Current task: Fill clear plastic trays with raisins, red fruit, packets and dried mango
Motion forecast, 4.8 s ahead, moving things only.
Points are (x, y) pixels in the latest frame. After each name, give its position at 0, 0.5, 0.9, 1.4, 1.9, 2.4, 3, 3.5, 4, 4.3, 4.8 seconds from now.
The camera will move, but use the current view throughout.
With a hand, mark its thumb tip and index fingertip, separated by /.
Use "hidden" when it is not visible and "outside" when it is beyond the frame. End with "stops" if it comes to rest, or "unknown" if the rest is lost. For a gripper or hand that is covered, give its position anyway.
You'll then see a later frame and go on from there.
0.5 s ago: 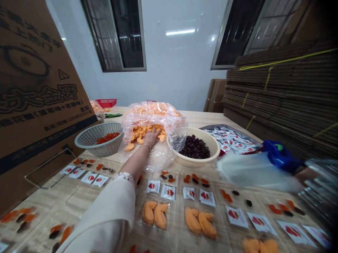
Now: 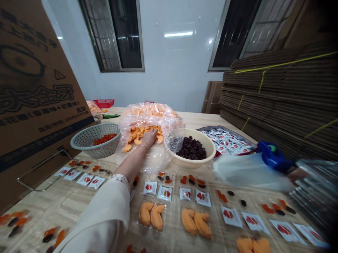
handful of orange mango slices: hidden (146, 159) outside outside hidden outside hidden hidden hidden hidden hidden
orange mango slice: hidden hidden outside (95, 207) (100, 215) hidden hidden hidden hidden hidden hidden
orange mango slice: hidden hidden hidden hidden hidden outside outside (18, 245) stops
orange mango slice: hidden hidden hidden hidden hidden hidden hidden outside (36, 214) (69, 198) (65, 204)
left hand: (156, 136)/(157, 132) (152, 146)/(153, 148) outside outside unknown

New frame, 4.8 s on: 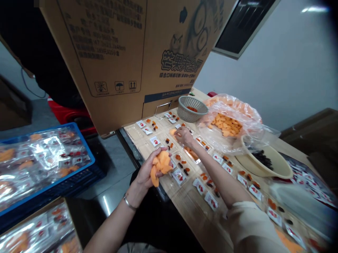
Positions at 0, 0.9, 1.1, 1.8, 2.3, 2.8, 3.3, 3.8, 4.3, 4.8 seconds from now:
handful of orange mango slices: (161, 166) (166, 151) (161, 150) (148, 160) (148, 156) (154, 155) (155, 155) (145, 161) (145, 159) (142, 158)
orange mango slice: hidden (173, 145) (173, 141) (167, 129) (164, 123) stops
orange mango slice: hidden hidden hidden hidden hidden (157, 145) (160, 137) (163, 116) (161, 119) (161, 118)
left hand: (161, 149)/(168, 148) (161, 139)/(166, 141) (159, 138)/(162, 139) (145, 146)/(148, 142) (145, 143)/(147, 139) (154, 138)/(155, 133) (157, 136)/(157, 133) (145, 142)/(148, 137) (145, 142)/(148, 139) (139, 143)/(142, 139)
right hand: (176, 135)/(174, 136) (169, 141)/(170, 137) (172, 134)/(173, 132) (164, 119)/(163, 120) (164, 125)/(161, 124) (158, 147)/(153, 143) (162, 139)/(160, 136) (166, 117)/(163, 114) (164, 118)/(161, 119) (165, 121)/(163, 122)

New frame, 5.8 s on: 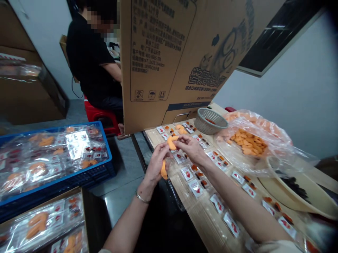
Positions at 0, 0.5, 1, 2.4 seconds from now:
handful of orange mango slices: (167, 157) (149, 142) (154, 136) (157, 135)
left hand: (168, 144)/(169, 145) (158, 138)/(155, 137) (155, 121)/(156, 122) (165, 136)/(165, 133)
right hand: (172, 143)/(171, 142) (174, 146)/(173, 141) (169, 144)/(168, 140) (186, 143)/(184, 143)

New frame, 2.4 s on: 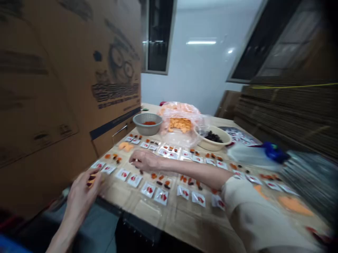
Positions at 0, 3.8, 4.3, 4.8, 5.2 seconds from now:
handful of orange mango slices: hidden hidden (189, 131) (216, 155) (266, 202)
orange mango slice: hidden hidden hidden (286, 195) outside
left hand: (103, 174)/(103, 169) (185, 128)/(183, 124) (189, 124)/(191, 128) unknown

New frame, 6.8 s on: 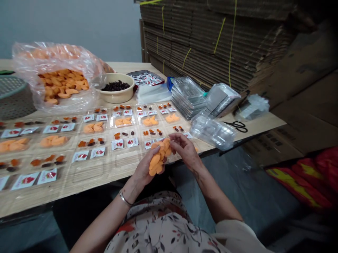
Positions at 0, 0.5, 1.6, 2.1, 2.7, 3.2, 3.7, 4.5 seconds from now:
handful of orange mango slices: (159, 157) (151, 152) (150, 164) (128, 169) (129, 170) (125, 177) (116, 172) (98, 187)
orange mango slice: (167, 144) (164, 138) (184, 148) stops
orange mango slice: hidden hidden (158, 151) (165, 147) (161, 155) (155, 159) stops
orange mango slice: hidden hidden hidden hidden hidden (148, 144) (149, 161) hidden
left hand: (160, 147)/(165, 146) (150, 137)/(156, 134) (153, 154)/(159, 156) (133, 158)/(139, 157) (134, 159)/(140, 158) (131, 162)/(139, 159) (114, 155)/(124, 154) (102, 171)/(108, 166)
right hand: (170, 142)/(170, 139) (168, 137)/(168, 132) (166, 154)/(161, 145) (167, 152)/(170, 140) (162, 155)/(164, 155) (152, 149)/(151, 146) (149, 166)/(141, 162) (137, 155)/(134, 157)

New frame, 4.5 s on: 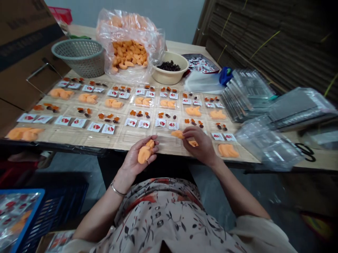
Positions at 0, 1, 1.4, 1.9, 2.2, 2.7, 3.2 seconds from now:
handful of orange mango slices: (146, 152) (148, 150) (151, 148) (145, 153) (138, 156) (148, 145) (142, 134)
orange mango slice: (178, 134) (166, 138) (167, 139) (169, 142) stops
orange mango slice: hidden hidden (154, 139) (165, 130) (164, 140) (159, 141) (159, 141)
left hand: (151, 140)/(156, 138) (150, 136)/(157, 134) (148, 129)/(159, 132) (145, 131)/(158, 133) (137, 135)/(150, 135) (141, 123)/(157, 127) (108, 130)/(119, 127)
right hand: (185, 138)/(183, 139) (169, 140)/(170, 142) (162, 140)/(153, 138) (166, 128)/(165, 126) (163, 135)/(162, 136) (150, 148)/(140, 145) (145, 134)/(140, 133)

